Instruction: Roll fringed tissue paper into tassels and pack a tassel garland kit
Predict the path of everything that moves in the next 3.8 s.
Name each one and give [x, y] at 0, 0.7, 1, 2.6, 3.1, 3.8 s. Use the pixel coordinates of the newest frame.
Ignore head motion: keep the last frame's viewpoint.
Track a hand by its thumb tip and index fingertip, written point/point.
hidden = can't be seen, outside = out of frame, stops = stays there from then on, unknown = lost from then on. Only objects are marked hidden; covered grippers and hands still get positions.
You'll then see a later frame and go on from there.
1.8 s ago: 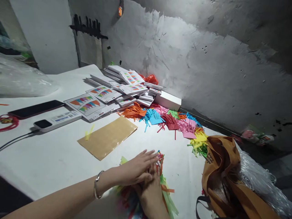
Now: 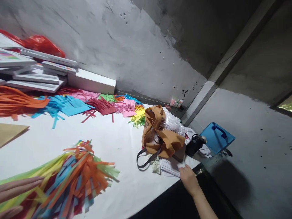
flat white printed garland package: hidden hidden hidden hidden [176, 173] outside
brown fabric bag with dark strap: [159, 134] [159, 134] [160, 131] [154, 128] stops
right hand: [183, 171]/[178, 170] [170, 163]/[171, 158] [172, 168]/[173, 163] [177, 175]/[174, 167] [187, 186]/[178, 180] outside/[236, 204]

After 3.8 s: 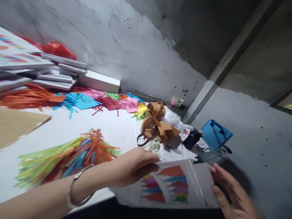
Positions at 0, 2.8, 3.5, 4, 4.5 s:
right hand: [212, 189]/[213, 167] outside outside outside outside

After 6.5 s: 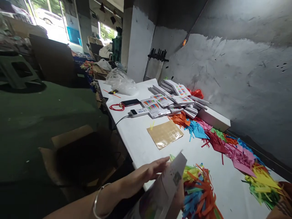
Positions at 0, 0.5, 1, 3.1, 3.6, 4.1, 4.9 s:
flat white printed garland package: hidden [135, 170] [114, 188] [121, 159] hidden hidden outside
left hand: [164, 173]/[175, 163] [140, 153]/[145, 148] [124, 150]/[128, 154] [124, 142]/[129, 149] unknown

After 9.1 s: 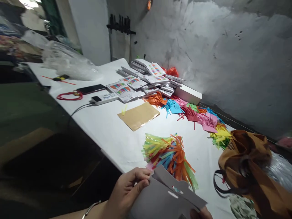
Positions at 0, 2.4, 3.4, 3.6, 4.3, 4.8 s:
flat white printed garland package: [164, 202] [157, 200] [152, 203] [152, 205] [152, 207] [156, 204]
left hand: [147, 181]/[147, 186] [150, 172]/[160, 170] [163, 179]/[174, 165] [163, 174]/[175, 164] [167, 180]/[176, 162] [177, 172]/[184, 155]

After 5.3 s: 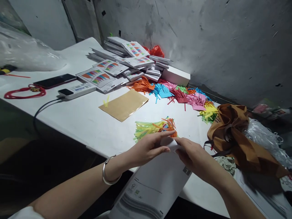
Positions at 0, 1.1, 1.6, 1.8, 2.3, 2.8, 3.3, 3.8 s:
flat white printed garland package: [155, 182] [149, 184] [134, 179] [121, 174] [86, 149] [88, 141] [77, 136] [72, 138]
tan sheet of round clear stickers: [124, 105] [124, 105] [124, 105] [124, 105] [124, 105] [122, 108] [121, 109] [120, 113]
left hand: [170, 149]/[175, 133] [164, 147]/[168, 137] [141, 137]/[140, 147] [128, 134]/[133, 138] [85, 120]/[95, 127] [90, 118]/[96, 130] [88, 109]/[94, 119] [95, 103]/[105, 106]
right hand: [179, 151]/[169, 142] [175, 170]/[184, 179] [172, 164]/[176, 176] [162, 158]/[161, 169] [121, 121]/[122, 121] [127, 118]/[124, 120] [133, 93]/[137, 96] [133, 100]/[133, 98]

